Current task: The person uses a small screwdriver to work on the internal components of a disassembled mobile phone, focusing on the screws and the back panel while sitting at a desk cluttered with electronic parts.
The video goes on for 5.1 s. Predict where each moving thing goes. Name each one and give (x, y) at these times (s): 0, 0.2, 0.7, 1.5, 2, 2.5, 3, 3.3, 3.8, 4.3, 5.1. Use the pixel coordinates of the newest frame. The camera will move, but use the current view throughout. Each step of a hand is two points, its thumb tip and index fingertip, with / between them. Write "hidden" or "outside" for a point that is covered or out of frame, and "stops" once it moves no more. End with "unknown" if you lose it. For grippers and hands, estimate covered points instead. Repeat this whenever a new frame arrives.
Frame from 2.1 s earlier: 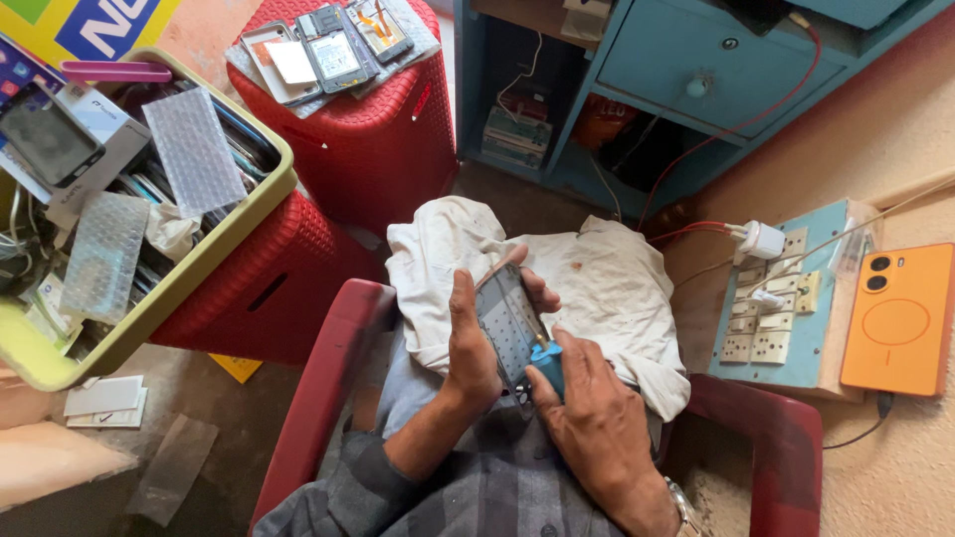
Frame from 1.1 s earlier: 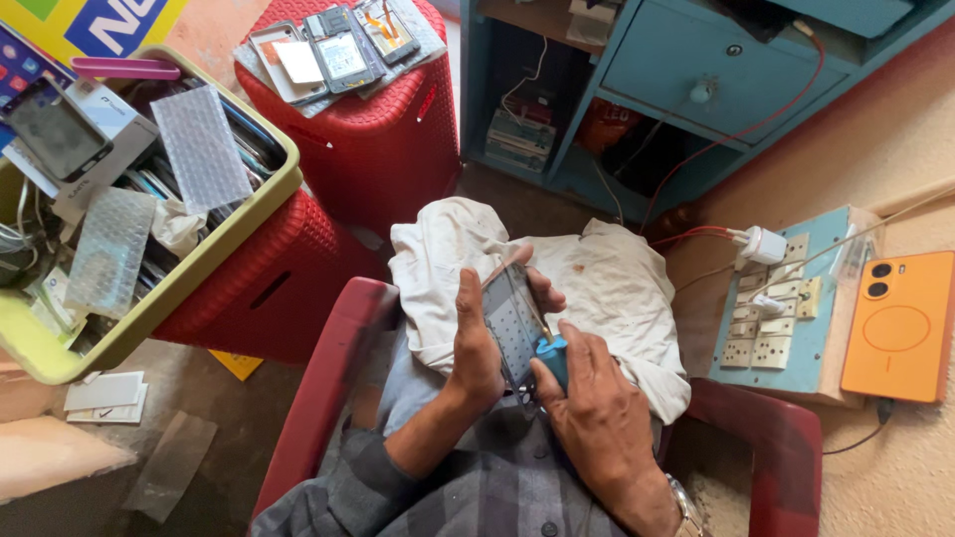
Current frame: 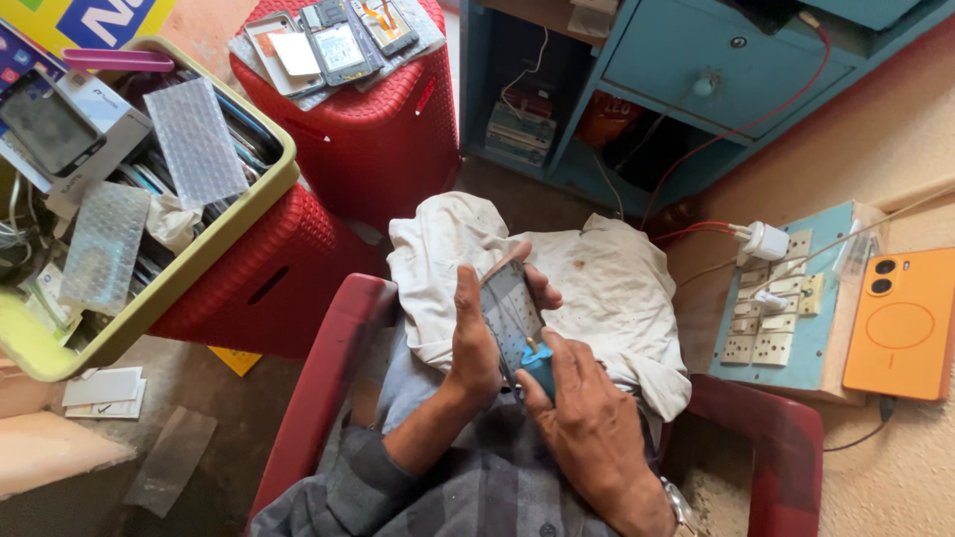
left hand: (456, 270)/(529, 245) (456, 272)/(531, 248) (453, 270)/(529, 244) (430, 264)/(531, 244) (440, 267)/(530, 244) stops

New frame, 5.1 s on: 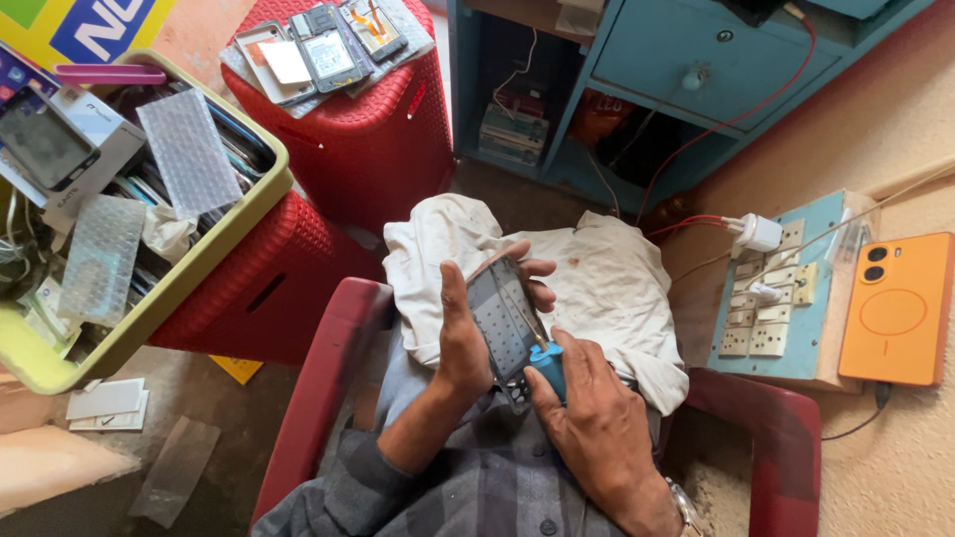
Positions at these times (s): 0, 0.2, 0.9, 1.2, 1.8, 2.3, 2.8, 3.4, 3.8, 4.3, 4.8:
grey phone back panel with dotted pattern: (504, 321) (507, 322) (509, 323) (507, 322) (508, 323) (507, 323) (502, 330) (465, 346) (458, 346) stops
blue electric rotary tool with thin metal bit: (551, 368) (555, 365) (555, 365) (551, 364) (553, 353) (550, 356) (579, 344) (631, 367) (594, 419) (583, 436) (646, 396)
left hand: (437, 268)/(527, 245) (437, 268)/(527, 246) (445, 269)/(530, 246) (444, 268)/(529, 245) (448, 272)/(530, 247) (448, 271)/(529, 245) (432, 274)/(502, 240) (452, 280)/(443, 274) (492, 373)/(505, 334) (456, 425)/(439, 424) (275, 289)/(280, 269)
right hand: (532, 374)/(560, 327) (533, 372)/(561, 327) (532, 371)/(562, 326) (531, 369)/(561, 324) (532, 361)/(561, 316) (528, 364)/(558, 319) (556, 347)/(591, 307) (630, 341)/(612, 329) (586, 430)/(571, 401) (574, 455)/(550, 426) (635, 387)/(620, 377)

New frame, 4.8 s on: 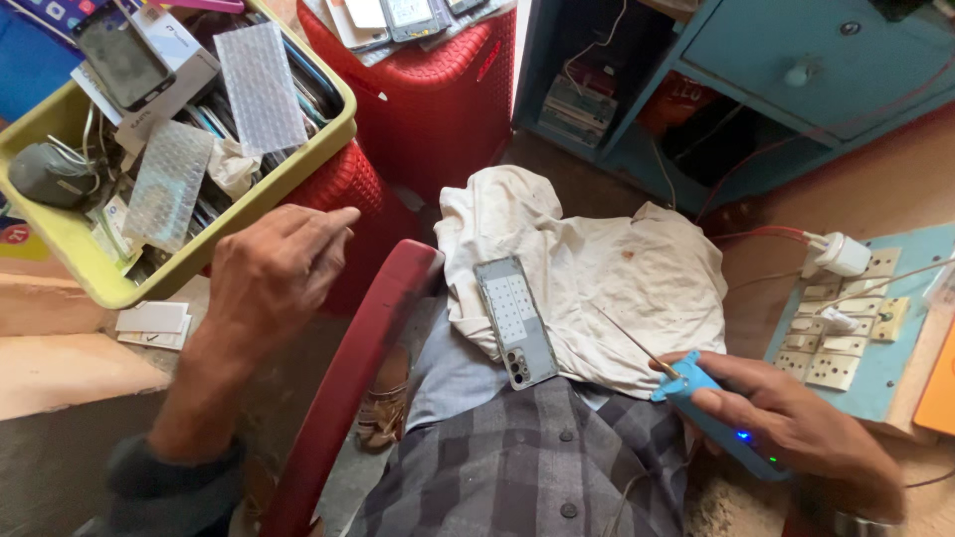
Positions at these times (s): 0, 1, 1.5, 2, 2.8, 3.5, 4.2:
grey phone back panel with dotted pattern: (515, 321) (515, 321) (523, 315) (548, 309) (550, 312) (540, 295) (553, 281)
blue electric rotary tool with thin metal bit: (701, 400) (650, 405) (650, 367) (618, 363) (621, 358) (642, 349) (589, 334)
left hand: (343, 234)/(350, 214) (573, 328)/(579, 321) (526, 283)/(494, 251) (539, 258)/(545, 250) (536, 248)/(550, 233) (468, 214)/(543, 200) (499, 240)/(541, 205)
right hand: (693, 389)/(674, 376) (648, 387)/(610, 370) (646, 337)/(616, 334) (613, 341)/(587, 323) (609, 341)/(590, 321) (627, 329)/(621, 308) (571, 334)/(593, 301)

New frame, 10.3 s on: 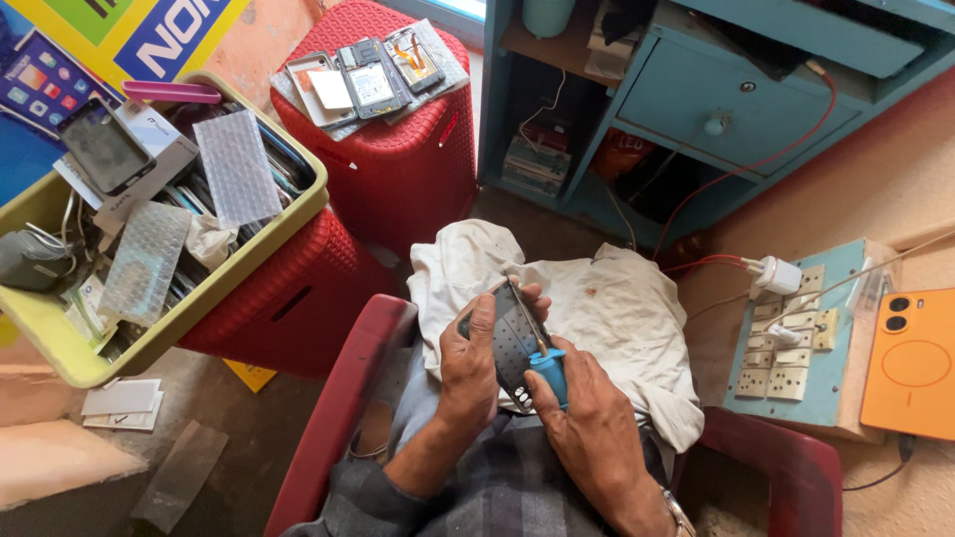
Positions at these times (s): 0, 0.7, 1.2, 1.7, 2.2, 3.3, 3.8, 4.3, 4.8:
blue electric rotary tool with thin metal bit: (551, 374) (549, 374) (550, 374) (554, 371) (667, 410) (653, 436) (640, 447) (641, 455) (683, 437)
left hand: (483, 299)/(515, 283) (483, 297)/(522, 292) (484, 298)/(523, 290) (484, 298)/(523, 291) (453, 289)/(488, 277) (576, 359)/(601, 338) (537, 377)/(525, 369) (477, 338)/(465, 338) (362, 305)/(354, 304)
right hand: (531, 378)/(555, 337) (528, 380)/(552, 339) (530, 378)/(555, 339) (536, 373)/(561, 335) (670, 369)/(644, 356) (658, 390)/(607, 390) (629, 429)/(588, 420) (630, 438)/(601, 432) (680, 421)/(632, 406)

